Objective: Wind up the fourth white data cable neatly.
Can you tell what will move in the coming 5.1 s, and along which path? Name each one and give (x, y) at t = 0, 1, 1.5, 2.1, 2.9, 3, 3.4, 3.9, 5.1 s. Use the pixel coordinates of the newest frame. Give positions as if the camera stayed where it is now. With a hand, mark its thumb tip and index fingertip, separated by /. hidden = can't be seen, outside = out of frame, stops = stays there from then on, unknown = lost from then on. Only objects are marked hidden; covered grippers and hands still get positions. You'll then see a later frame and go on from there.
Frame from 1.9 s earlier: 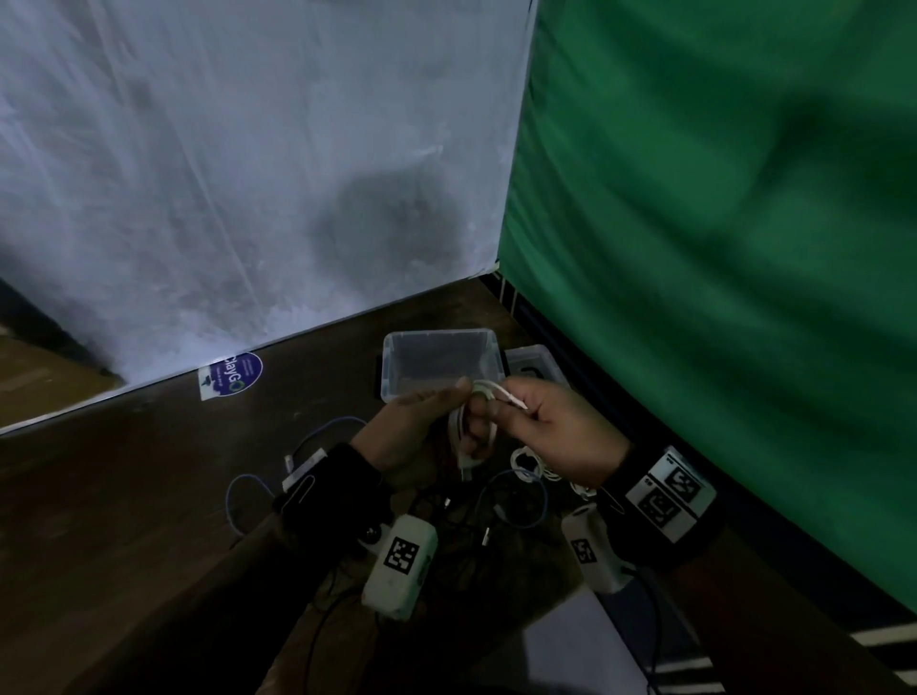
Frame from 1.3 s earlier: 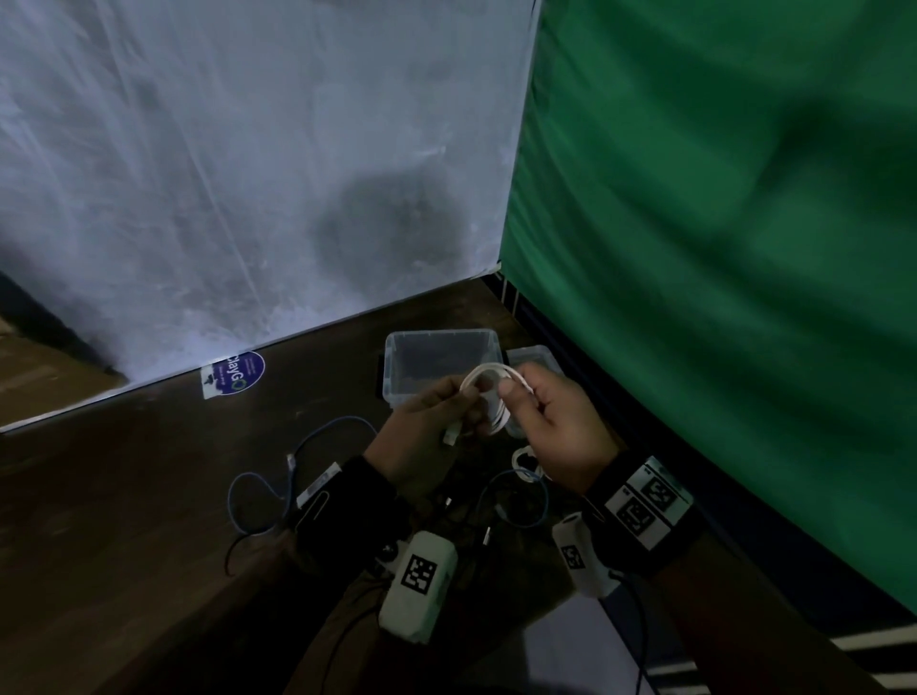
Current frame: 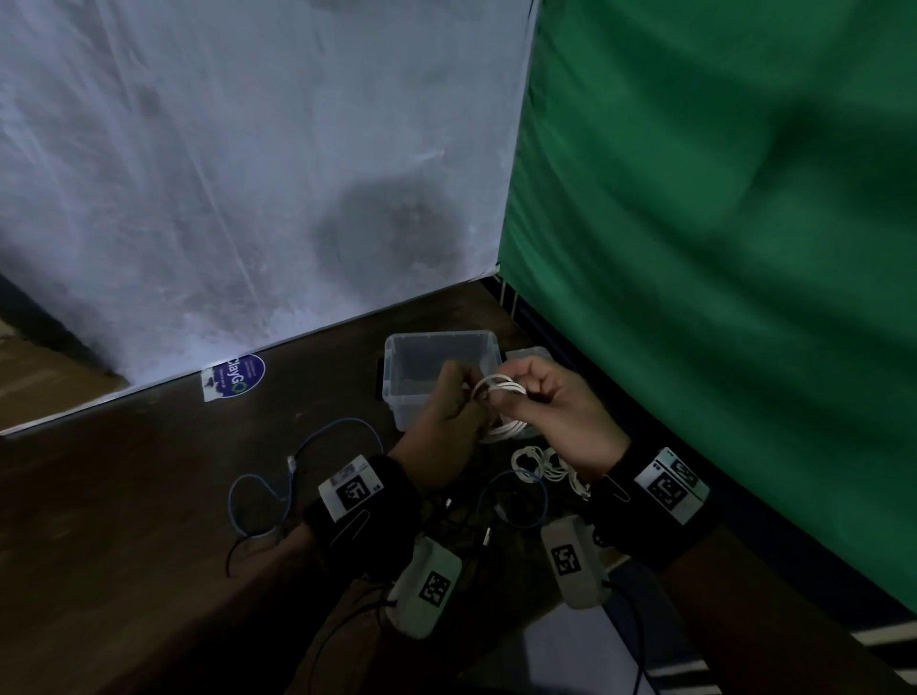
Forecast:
white data cable: (500, 406) (517, 403) (524, 412) (512, 383) (505, 398) (505, 397) (505, 386) (509, 399) (528, 429)
left hand: (487, 400)/(482, 394) (494, 389)/(517, 398) (520, 400)/(531, 401) (504, 358)/(518, 376) (495, 376)/(503, 366) (495, 377)/(500, 374) (496, 363)/(503, 368) (497, 388)/(500, 380) (515, 411)/(532, 399)
right hand: (493, 396)/(492, 382) (513, 359)/(510, 372) (511, 356)/(511, 369) (541, 329)/(536, 338) (510, 376)/(501, 389) (503, 389)/(495, 389) (501, 383)/(507, 368) (528, 372)/(525, 378) (547, 408)/(533, 411)

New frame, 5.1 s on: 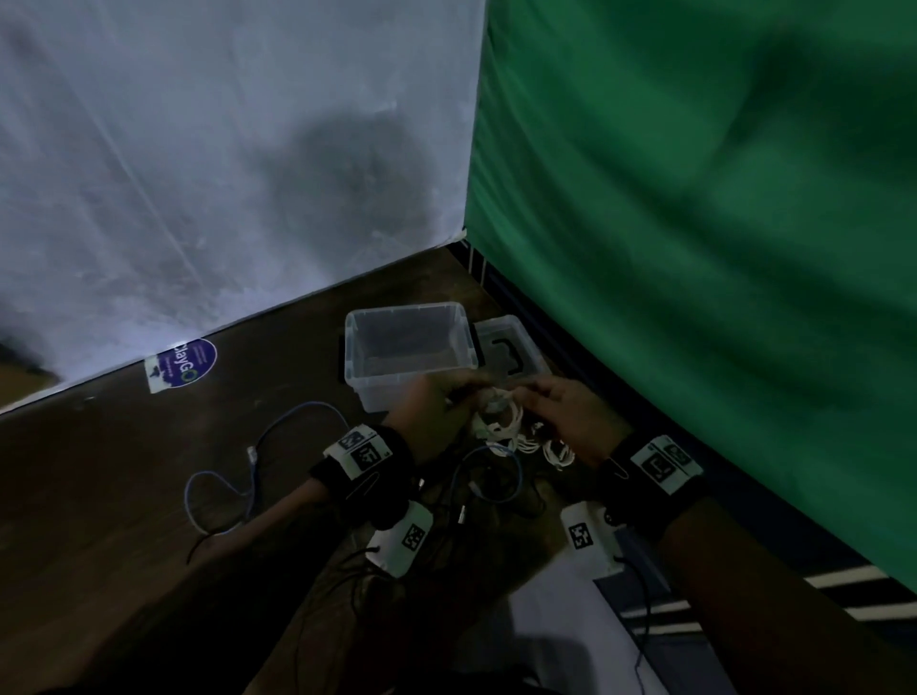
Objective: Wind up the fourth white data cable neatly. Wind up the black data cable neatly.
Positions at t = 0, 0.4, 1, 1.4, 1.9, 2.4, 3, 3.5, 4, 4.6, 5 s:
white data cable: (496, 416) (558, 457) (520, 474) stops
black data cable: hidden (411, 453) (411, 453) (411, 453) (369, 479) (399, 486) (345, 421) (352, 307) (361, 280) (371, 266) (376, 216)
blue cable: (279, 418) (279, 418) (279, 418) (279, 418) (351, 500) (396, 456) (273, 551) stops
left hand: (483, 394)/(500, 379) (524, 479)/(531, 459) (444, 533)/(443, 518) (387, 488)/(395, 484) (352, 417)/(354, 418) (384, 522)/(377, 502) (329, 392)/(341, 382) (313, 385)/(319, 388) (254, 318)/(256, 331) (183, 276)/(230, 324) (230, 278)/(239, 322)
right hand: (517, 388)/(502, 392) (573, 444)/(569, 446) (538, 484)/(535, 475) (527, 480)/(528, 471) (369, 440)/(359, 436) (414, 351)/(402, 359) (387, 388)/(386, 365) (410, 242)/(398, 260) (471, 264)/(466, 263) (514, 258)/(519, 252) (528, 236)/(527, 284)

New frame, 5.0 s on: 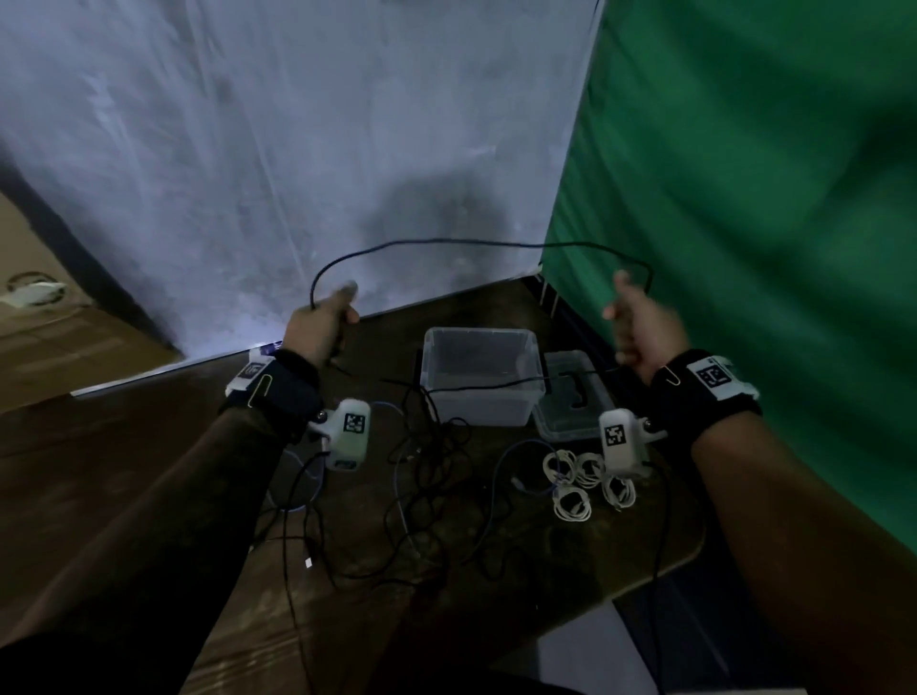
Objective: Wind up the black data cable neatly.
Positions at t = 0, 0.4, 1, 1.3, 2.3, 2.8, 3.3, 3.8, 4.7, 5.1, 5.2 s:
black data cable: (480, 242) (497, 261) (440, 326) (477, 321) (478, 383) (476, 372) (478, 386) (492, 376) (494, 389) (458, 380) (473, 396)
left hand: (354, 283)/(354, 321) (320, 271)/(343, 305) (336, 261)/(354, 275) (455, 271)/(476, 280) (471, 374)/(480, 398) (464, 370)/(481, 369) (483, 368)/(498, 376) (492, 353)/(511, 350) (490, 366)/(514, 368) (457, 360)/(475, 365) (475, 380)/(496, 388)
right hand: (617, 272)/(611, 316) (690, 263)/(647, 307) (612, 310)/(612, 328) (488, 310)/(487, 274) (482, 373)/(491, 390) (508, 359)/(506, 377) (492, 395)/(486, 405) (510, 391)/(499, 404) (514, 381)/(502, 393) (476, 439)/(465, 451) (492, 405)/(480, 418)

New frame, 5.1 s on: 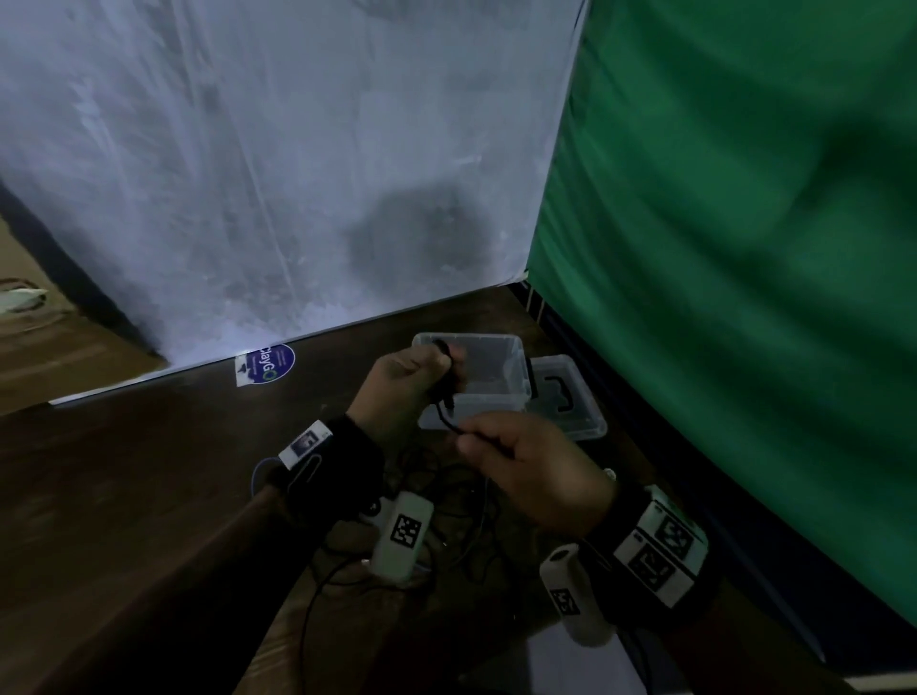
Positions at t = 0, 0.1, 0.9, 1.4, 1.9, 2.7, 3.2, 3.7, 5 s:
black data cable: (444, 381) (459, 396) (438, 379) (468, 403) (417, 373) (432, 364) (450, 402) (399, 360) (438, 388)
left hand: (443, 362)/(461, 366) (460, 382)/(481, 389) (434, 356)/(447, 348) (467, 393)/(491, 399) (407, 349)/(425, 346) (413, 330)/(433, 323) (448, 380)/(463, 397) (374, 319)/(393, 316) (426, 348)/(423, 383)
right hand: (462, 438)/(450, 450) (476, 404)/(465, 417) (458, 436)/(449, 444) (498, 366)/(493, 380) (448, 440)/(436, 440) (464, 417)/(451, 421) (468, 383)/(463, 390) (459, 399)/(447, 409) (452, 391)/(440, 386)

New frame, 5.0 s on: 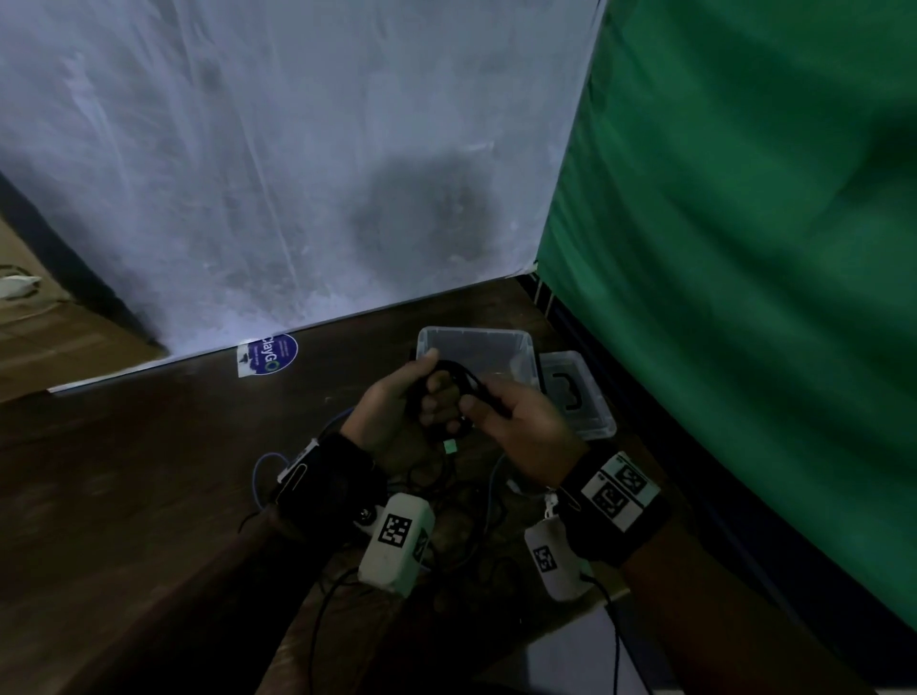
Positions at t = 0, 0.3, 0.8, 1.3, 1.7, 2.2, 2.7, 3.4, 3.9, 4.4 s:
black data cable: (449, 394) (462, 393) (467, 399) (477, 405) (504, 410) (498, 401) (491, 407) (478, 420) (494, 423) (495, 387)
left hand: (437, 351)/(433, 390) (443, 351)/(453, 385) (447, 355)/(450, 388) (459, 371)/(489, 392) (485, 383)/(516, 395) (507, 413)/(509, 398) (505, 415)/(509, 407) (487, 367)/(502, 392) (496, 401)/(510, 416) (480, 363)/(481, 375)
right hand: (463, 397)/(451, 392) (481, 386)/(477, 396) (519, 390)/(504, 383) (472, 417)/(490, 364) (504, 384)/(506, 380) (505, 373)/(511, 367) (514, 376)/(503, 359) (518, 363)/(516, 365) (530, 336)/(529, 336) (566, 338)/(568, 335)

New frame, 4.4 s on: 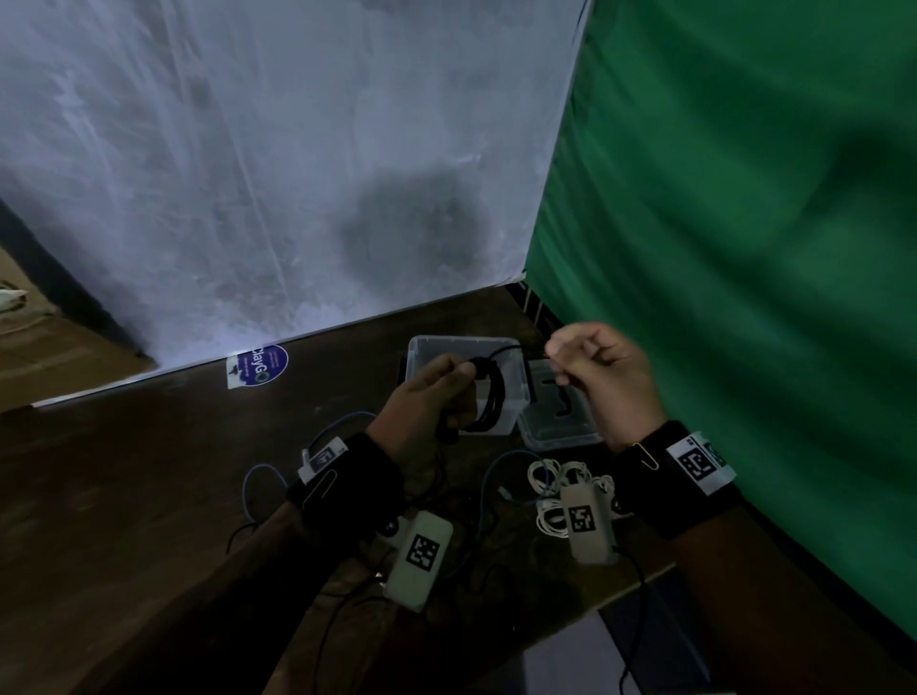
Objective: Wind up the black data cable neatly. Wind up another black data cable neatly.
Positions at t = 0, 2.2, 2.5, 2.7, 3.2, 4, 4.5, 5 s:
black data cable: (480, 393) (553, 555) stops
black data cable: (441, 504) (441, 504) (441, 504) (456, 489) (450, 475) (465, 417) (447, 377) (453, 362)
blue cable: (337, 423) (337, 423) (337, 423) (337, 423) (353, 427) (395, 513) (389, 506) (394, 521)
right hand: (550, 344)/(553, 342) (569, 566)/(577, 561) (569, 557)/(574, 550) (534, 502)/(538, 488) (479, 421)/(479, 426) (520, 318)/(530, 330) (483, 338)/(484, 346) (530, 314)/(528, 320)

